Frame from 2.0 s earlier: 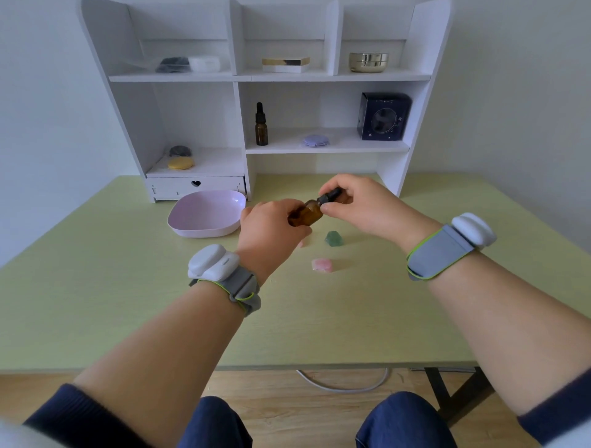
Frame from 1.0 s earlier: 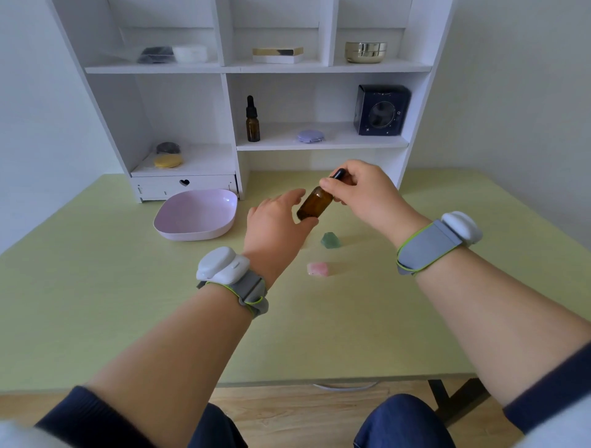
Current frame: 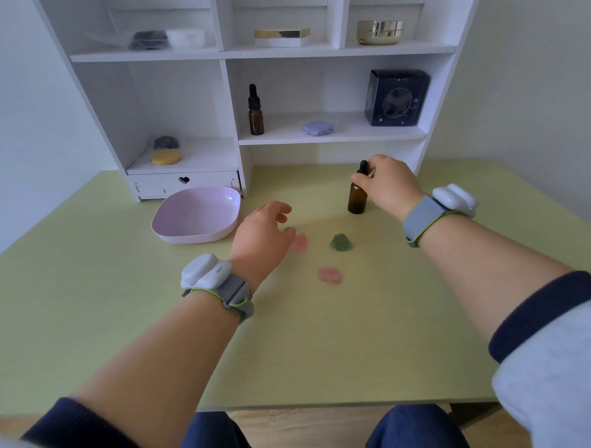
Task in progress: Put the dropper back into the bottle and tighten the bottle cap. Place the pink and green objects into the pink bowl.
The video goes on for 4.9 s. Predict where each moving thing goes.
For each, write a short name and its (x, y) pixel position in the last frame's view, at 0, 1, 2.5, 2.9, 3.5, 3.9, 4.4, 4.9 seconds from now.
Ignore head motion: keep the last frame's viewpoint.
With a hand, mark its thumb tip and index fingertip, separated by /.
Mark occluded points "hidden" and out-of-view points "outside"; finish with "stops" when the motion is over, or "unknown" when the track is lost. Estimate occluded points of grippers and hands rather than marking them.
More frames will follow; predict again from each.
green stone: (341, 242) (341, 242) (338, 239) (296, 213) (249, 225) (252, 226) (257, 222) (261, 217)
pink triangular stone: (299, 242) (299, 242) hidden hidden (194, 233) (190, 236) stops
left hand: (290, 227)/(289, 207) (224, 242)/(238, 223) (306, 230)/(285, 241) (252, 206)/(232, 207) (214, 225)/(201, 224) (220, 227)/(202, 226) (245, 228)/(243, 229) (242, 246)/(248, 255)
right hand: (355, 173)/(367, 174) (354, 200)/(355, 202) (338, 238)/(344, 235) (290, 213)/(301, 216) (237, 221)/(247, 220) (239, 223)/(252, 215) (301, 251)/(310, 244) (320, 280)/(328, 270)

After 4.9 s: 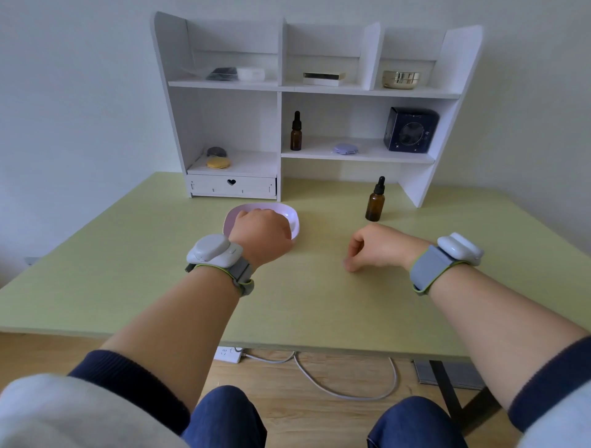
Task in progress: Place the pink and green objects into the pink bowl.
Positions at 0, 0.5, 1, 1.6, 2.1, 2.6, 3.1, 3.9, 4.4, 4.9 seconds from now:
amber dropper bottle: (376, 202) (376, 202) (376, 202) (376, 202) (376, 202) (376, 202) (376, 202) (376, 202) (377, 196) (371, 191)
pink plastic bowl: (262, 224) (262, 224) (262, 224) (262, 224) (262, 224) (262, 224) (262, 224) (296, 200) (333, 188) (330, 180)
pink oblong stone: (353, 265) (293, 224) (267, 240) (272, 228) (272, 228) (272, 228) hidden hidden hidden hidden
left hand: (283, 233)/(285, 242) (250, 229)/(259, 232) (251, 241)/(249, 244) (252, 231)/(254, 237) (253, 218)/(254, 222) (263, 217)/(264, 213) (292, 217)/(290, 218) (283, 221)/(300, 218) (324, 208)/(337, 204) (319, 203)/(332, 198)
right hand: (343, 268)/(350, 260) (290, 222)/(300, 223) (265, 236)/(271, 234) (280, 237)/(289, 237) (296, 229)/(285, 224) (336, 211)/(332, 209) (379, 208)/(391, 198) (372, 204)/(379, 202) (373, 198)/(380, 195) (366, 193)/(374, 190)

